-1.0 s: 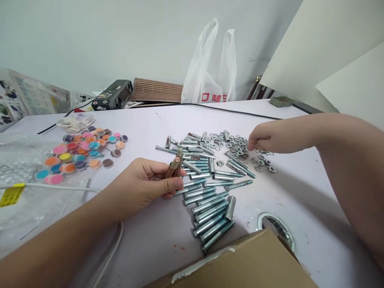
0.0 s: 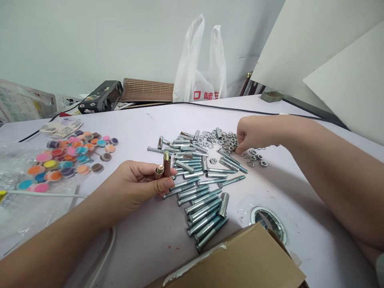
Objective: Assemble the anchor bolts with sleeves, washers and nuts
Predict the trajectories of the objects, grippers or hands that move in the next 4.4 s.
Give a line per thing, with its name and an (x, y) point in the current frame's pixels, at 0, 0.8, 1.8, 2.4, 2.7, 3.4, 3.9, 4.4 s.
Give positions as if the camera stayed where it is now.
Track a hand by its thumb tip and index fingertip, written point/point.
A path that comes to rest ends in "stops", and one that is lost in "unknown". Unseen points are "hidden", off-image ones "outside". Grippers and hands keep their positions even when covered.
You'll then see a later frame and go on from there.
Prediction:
brass anchor bolt with sleeve: (167, 165) (171, 164) (173, 162) (168, 168) (171, 165) (177, 168) (174, 164) (175, 173)
brass anchor bolt with sleeve: (159, 171) (165, 174) (167, 171) (170, 175) (169, 173) (170, 176) (168, 173) (174, 178)
steel hex nut: (238, 151) (222, 134) (191, 144) (166, 162) (171, 159) (175, 159) (177, 159) (179, 160)
left hand: (177, 179)/(177, 178) (180, 181)/(177, 187) (180, 184)/(176, 188) (180, 186)/(178, 190) (179, 186)/(177, 189) (181, 185)/(177, 191) (180, 185)/(179, 189) (181, 187)/(181, 190)
right hand: (240, 150)/(246, 148) (218, 138)/(235, 141) (198, 137)/(177, 149) (170, 157)/(170, 172) (175, 158)/(181, 173) unknown

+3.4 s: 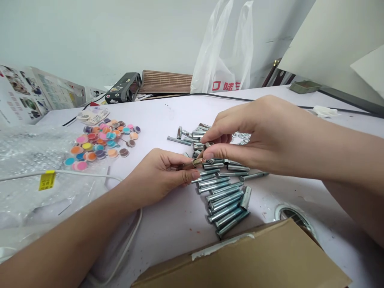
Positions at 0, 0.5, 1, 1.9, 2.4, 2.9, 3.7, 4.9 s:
brass anchor bolt with sleeve: (199, 157) (197, 152) (197, 161) (199, 156) (201, 164) (202, 154) stops
brass anchor bolt with sleeve: (192, 164) (191, 160) (196, 165) (195, 162) (195, 164) (181, 146) (184, 149) (181, 146)
steel hex nut: (201, 146) (203, 145) (205, 147) (207, 149) (213, 155) (215, 149) (216, 149) (214, 145)
left hand: (204, 172)/(197, 179) (203, 172)/(200, 177) (204, 174)/(202, 178) (205, 175)/(198, 181) (206, 178)/(194, 186) (195, 163)/(195, 173) (197, 165)/(191, 177) (196, 162)/(193, 173)

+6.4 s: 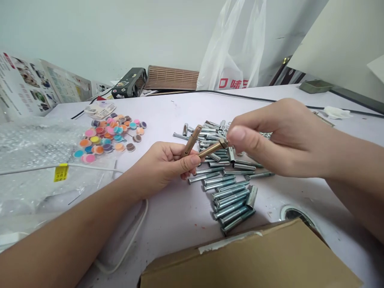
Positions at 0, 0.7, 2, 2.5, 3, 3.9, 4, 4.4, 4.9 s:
brass anchor bolt with sleeve: (210, 150) (213, 159) (205, 146) (311, 122) hidden hidden hidden hidden hidden
brass anchor bolt with sleeve: (191, 141) (193, 149) (187, 146) (186, 147) (176, 149) (182, 152) (181, 152) (182, 150) (186, 155)
steel hex nut: (223, 142) (228, 154) (220, 135) hidden hidden hidden hidden hidden hidden
steel hex nut: hidden hidden hidden hidden hidden hidden hidden (247, 128) (205, 135)
left hand: (203, 159)/(197, 171) (204, 161)/(200, 171) (200, 149)/(203, 160) (195, 150)/(195, 158) (182, 138)/(177, 155) (186, 140)/(193, 153) (186, 140)/(197, 152) (185, 144)/(189, 153) (193, 149)/(192, 162)
right hand: (221, 135)/(241, 151) (223, 136)/(248, 153) (206, 140)/(213, 152) (313, 109)/(349, 112) unknown

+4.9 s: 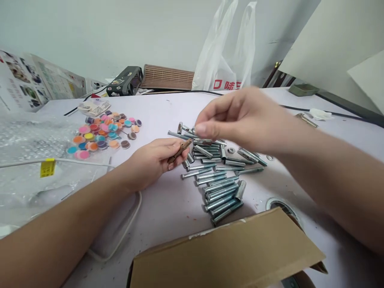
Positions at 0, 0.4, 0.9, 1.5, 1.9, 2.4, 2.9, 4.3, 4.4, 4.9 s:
brass anchor bolt with sleeve: (179, 151) (180, 145) (178, 146) (183, 143) (183, 143) (184, 144) (185, 148) (187, 149) (187, 150) (189, 147)
steel hex nut: (195, 131) (183, 134) (180, 135) (185, 135) (187, 137) (189, 138) (189, 145) (193, 145) (192, 146) (198, 140)
left hand: (186, 146)/(185, 158) (186, 143)/(184, 155) (183, 141)/(180, 155) (185, 140)/(181, 157) (184, 139)/(179, 157) (185, 140)/(184, 158) (187, 142)/(185, 161) (190, 143)/(185, 162) (190, 144)/(185, 163) (190, 143)/(195, 151)
right hand: (181, 127)/(203, 132) (164, 134)/(185, 144) (155, 132)/(185, 149) (180, 141)/(184, 138) (191, 141)/(186, 141) (197, 139)/(188, 142) (199, 145)/(186, 153) (201, 147)/(200, 153) (201, 147)/(205, 155) (196, 145)/(204, 159)

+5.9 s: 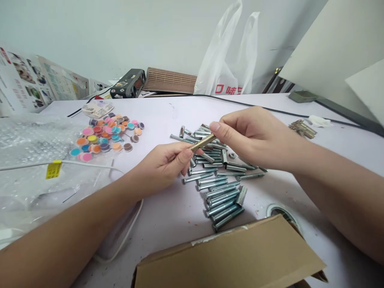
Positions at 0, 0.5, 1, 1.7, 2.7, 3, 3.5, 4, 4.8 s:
brass anchor bolt with sleeve: (203, 142) (300, 135) (300, 135) (299, 133) hidden hidden hidden hidden hidden
silver metal sleeve: (224, 157) (224, 157) (224, 157) (224, 157) (225, 154) (221, 148) (216, 130) (216, 120) (234, 103)
silver threaded bolt: hidden hidden hidden hidden hidden hidden hidden (197, 157) (206, 132)
left hand: (196, 148)/(199, 156) (186, 139)/(198, 157) (186, 139)/(198, 161) (180, 131)/(188, 152) (189, 143)/(179, 164) (198, 155)/(197, 149) (200, 160)/(201, 156) (196, 156)/(196, 162) (201, 138)/(199, 154)
right hand: (208, 119)/(250, 141) (293, 121)/(305, 123) unknown

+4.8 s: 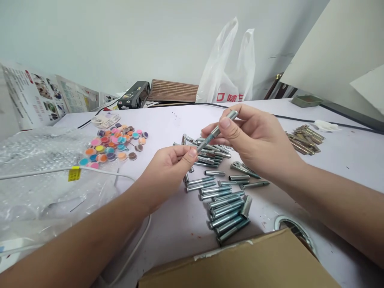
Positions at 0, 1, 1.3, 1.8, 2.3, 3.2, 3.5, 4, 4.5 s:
silver metal sleeve: (230, 118) (231, 131) (231, 142) (185, 167) (180, 161) (192, 160) (187, 153) stops
silver threaded bolt: (206, 142) (205, 146) (207, 156) (178, 167) (178, 157) (190, 157) (186, 151) stops
small steel washer: hidden hidden hidden hidden hidden (239, 133) (244, 132) (228, 144) (233, 146)
left hand: (201, 148)/(200, 163) (207, 159)/(203, 165) (202, 163)/(200, 162) (211, 168)/(210, 160) (199, 169)/(194, 175) (198, 161)/(181, 177) (195, 159)/(187, 172) (194, 160)/(185, 175) (194, 161)/(183, 176)
right hand: (210, 111)/(221, 126) (215, 134)/(211, 142) (211, 148)/(220, 151) (212, 129)/(224, 140) (233, 145)/(230, 145) (239, 134)/(243, 129) (243, 127)/(251, 127) (228, 146)/(228, 147) (233, 147)/(236, 150)

